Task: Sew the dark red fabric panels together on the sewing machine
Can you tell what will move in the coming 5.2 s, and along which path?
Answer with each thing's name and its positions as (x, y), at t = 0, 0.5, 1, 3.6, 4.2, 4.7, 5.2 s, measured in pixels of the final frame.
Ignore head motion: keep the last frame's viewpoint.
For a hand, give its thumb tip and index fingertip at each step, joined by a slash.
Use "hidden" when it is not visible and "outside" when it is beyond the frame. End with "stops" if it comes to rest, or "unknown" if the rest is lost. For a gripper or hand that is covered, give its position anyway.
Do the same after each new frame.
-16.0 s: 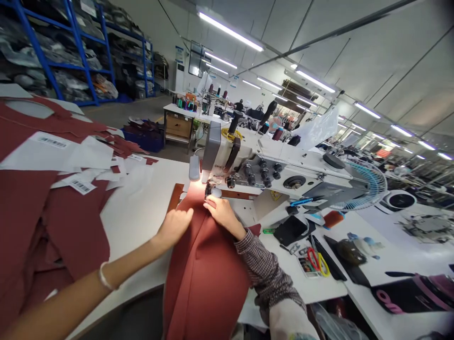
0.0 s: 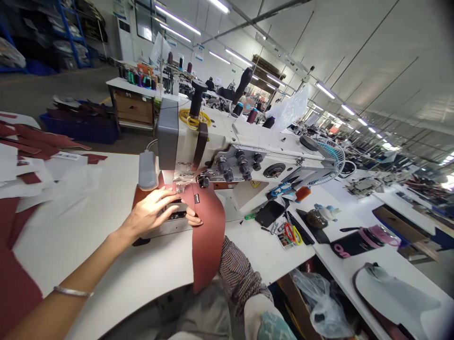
dark red fabric panel: (206, 227) (205, 227) (200, 226) (203, 210) stops
dark red fabric panel: hidden hidden hidden hidden (195, 305) (189, 319) (183, 296)
left hand: (174, 206)/(180, 198) (173, 198)/(176, 194) (172, 197)/(176, 194) unknown

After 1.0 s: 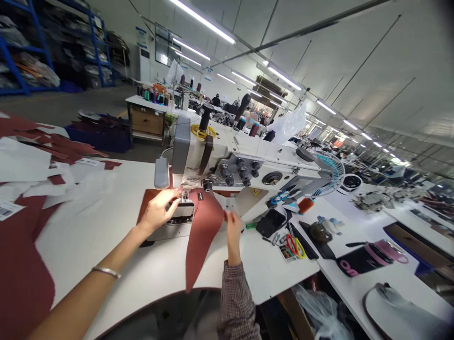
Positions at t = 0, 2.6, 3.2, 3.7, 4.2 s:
dark red fabric panel: (202, 225) (205, 210) stops
dark red fabric panel: hidden hidden (193, 311) (187, 321) (183, 293)

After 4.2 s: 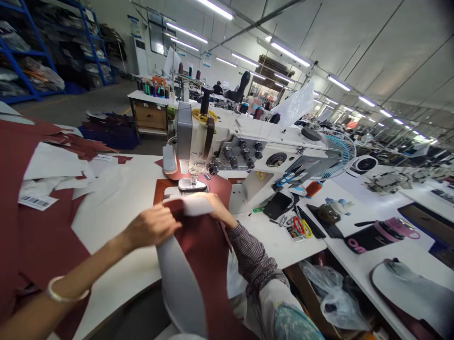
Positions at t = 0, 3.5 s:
dark red fabric panel: (199, 264) (206, 239)
left hand: (183, 243)/(177, 249) (187, 199)/(197, 194)
right hand: (193, 205)/(186, 200) (198, 179)/(197, 176)

